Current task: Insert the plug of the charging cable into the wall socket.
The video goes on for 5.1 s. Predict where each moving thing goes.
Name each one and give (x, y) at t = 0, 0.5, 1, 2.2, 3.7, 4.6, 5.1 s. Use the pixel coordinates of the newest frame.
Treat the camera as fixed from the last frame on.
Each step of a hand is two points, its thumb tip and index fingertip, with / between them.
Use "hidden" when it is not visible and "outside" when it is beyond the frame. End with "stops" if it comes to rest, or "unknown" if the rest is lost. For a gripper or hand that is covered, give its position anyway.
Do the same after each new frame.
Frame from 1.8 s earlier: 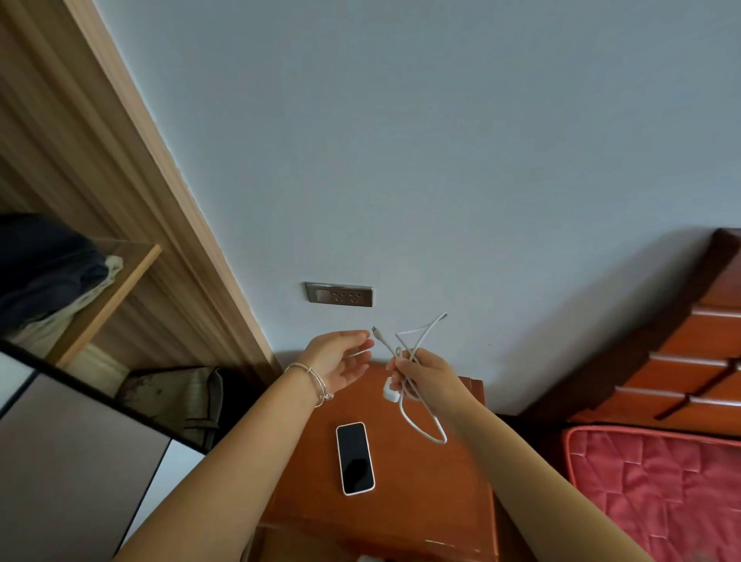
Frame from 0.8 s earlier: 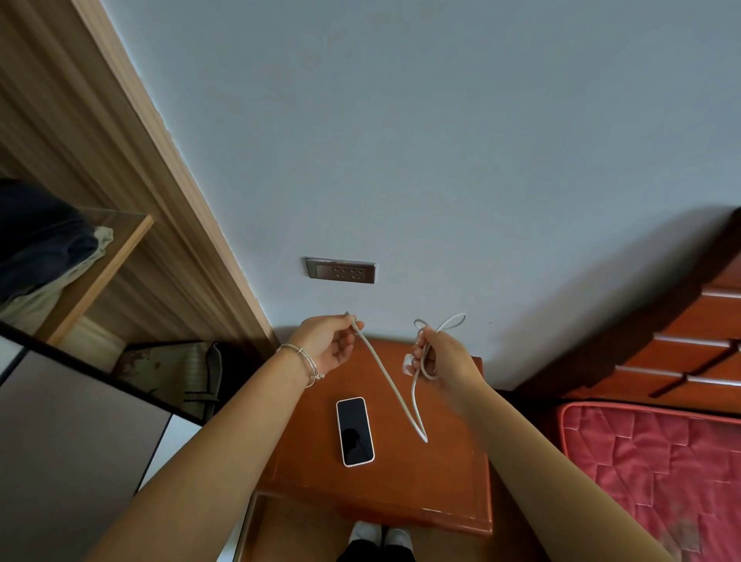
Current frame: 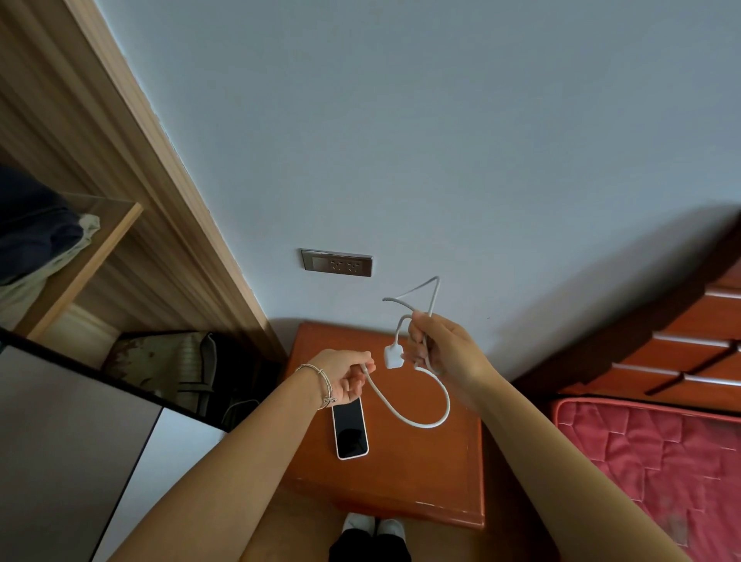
white charging cable with plug: (417, 365) (407, 365) (404, 360) (353, 419) (321, 381) (321, 344) (321, 342)
left hand: (374, 359)/(375, 367) (387, 354)/(384, 369) (368, 357)/(372, 358) (376, 359)/(378, 362) (275, 343)/(273, 336) (273, 313)/(272, 309) (273, 314)/(273, 309)
right hand: (412, 314)/(417, 346) (394, 343)/(411, 379) (415, 358)/(420, 391) (427, 337)/(421, 339) (351, 310)/(338, 322) (346, 280)/(338, 292) (350, 277)/(345, 287)

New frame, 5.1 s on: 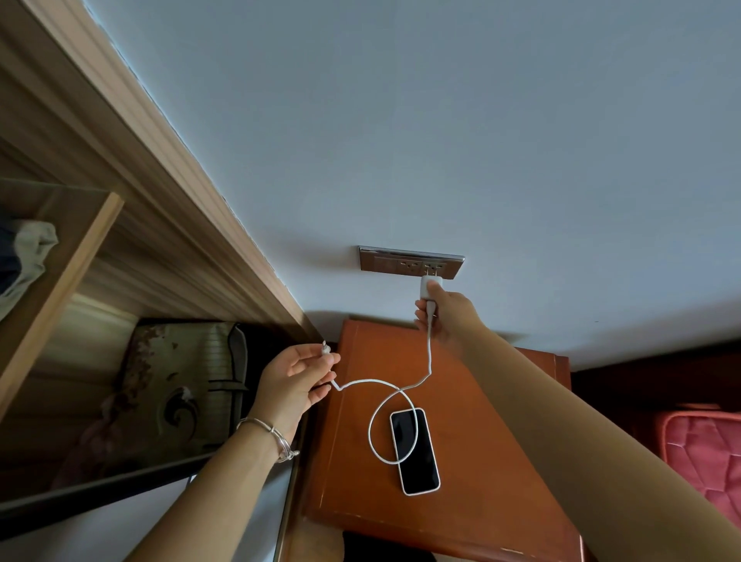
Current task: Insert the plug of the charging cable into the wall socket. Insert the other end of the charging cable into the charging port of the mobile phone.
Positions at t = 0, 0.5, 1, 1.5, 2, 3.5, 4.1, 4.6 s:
white charging cable with plug: (398, 389) (401, 386) (403, 379) (412, 376) (403, 360) (394, 384) (388, 462) outside
left hand: (331, 355)/(329, 348) (333, 350)/(330, 343) (337, 340)/(333, 332) (340, 311)/(336, 303) (343, 307)/(339, 301) (315, 348)/(311, 340) (299, 435)/(291, 425) outside
right hand: (427, 285)/(419, 298) (430, 280)/(421, 293) (425, 282)/(425, 285) (427, 281)/(426, 278) (427, 274)/(423, 285) (439, 317)/(427, 332) (456, 394)/(449, 400) (449, 547)/(438, 535)

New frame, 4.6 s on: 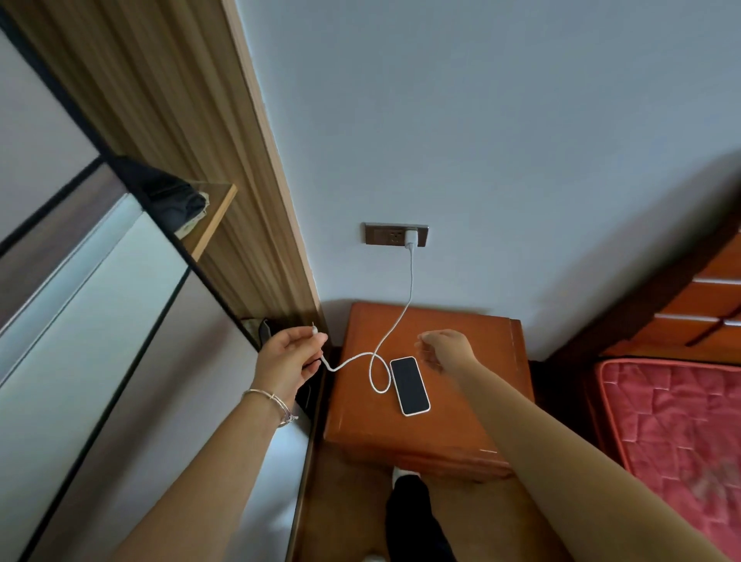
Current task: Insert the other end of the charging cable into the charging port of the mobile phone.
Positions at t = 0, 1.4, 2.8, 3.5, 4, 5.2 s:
white charging cable with plug: (374, 353) (467, 461) (462, 349) (440, 379) (441, 382) (445, 361)
smartphone in white case: (410, 386) (410, 386) (410, 386) (410, 386) (409, 383) (395, 365)
left hand: (324, 336)/(318, 330) (446, 507)/(439, 487) (452, 319)/(444, 318) (403, 381)/(403, 378) (400, 382)/(398, 384) (383, 370)/(380, 364)
right hand: (423, 340)/(417, 339) (499, 501)/(482, 515) (470, 343)/(468, 347) (467, 379)/(463, 383) (460, 393)/(454, 396) (475, 355)/(469, 358)

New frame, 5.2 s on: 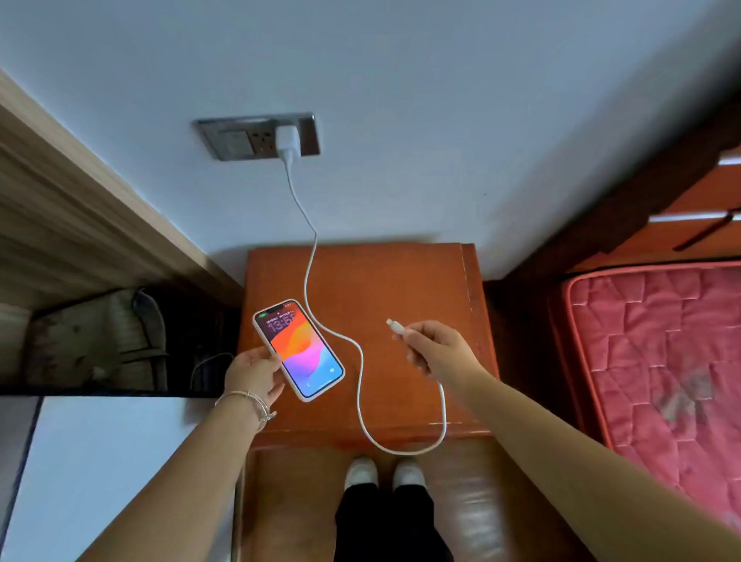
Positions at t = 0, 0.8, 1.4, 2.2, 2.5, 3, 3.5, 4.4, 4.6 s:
white charging cable with plug: (359, 348) (406, 418) (400, 462) (366, 473) (379, 473) (360, 465) (357, 457) (348, 438) (340, 436)
smartphone in white case: (299, 350) (303, 193) (315, 163) (274, 163) (266, 157) (291, 170) (295, 182) (307, 150) (316, 149)
left hand: (278, 364)/(277, 351) (263, 208)/(264, 194) (261, 183)/(273, 168) (212, 185)/(225, 164) (203, 188)/(210, 163) (221, 184)/(221, 165) (240, 209)/(229, 189) (241, 158)/(234, 124) (247, 159)/(248, 126)
right hand: (405, 331)/(395, 338) (441, 265)/(422, 300) (426, 282)/(394, 319) (381, 293)/(358, 322) (378, 292)/(350, 318) (381, 294)/(351, 320) (385, 294)/(359, 321) (374, 303)/(356, 315) (375, 303)/(360, 307)

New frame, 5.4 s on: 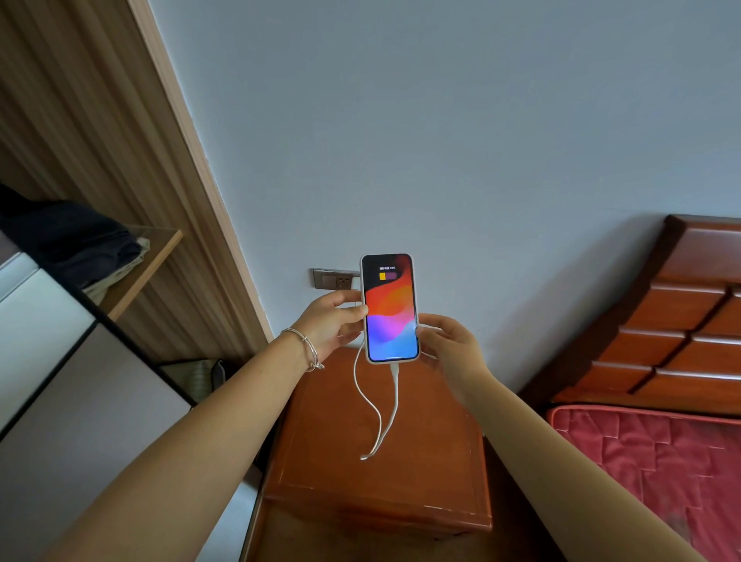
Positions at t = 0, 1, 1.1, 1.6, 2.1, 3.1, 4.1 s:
white charging cable with plug: (380, 417) (377, 413) (377, 414) (389, 417) (389, 420) (399, 424) (402, 427)
smartphone in white case: (390, 308) (379, 286) (374, 283) (341, 353) (340, 421) (340, 433) (340, 434)
left hand: (367, 307)/(369, 296) (357, 287)/(361, 278) (351, 284)/(355, 276) (323, 356)/(329, 345) (328, 422)/(328, 417) (330, 435)/(329, 431) (327, 434)/(324, 432)
right hand: (419, 327)/(413, 321) (394, 381)/(373, 371) (396, 385)/(376, 383) (398, 424)/(399, 440) (405, 458)/(412, 465) (405, 471)/(400, 472) (404, 469)/(400, 471)

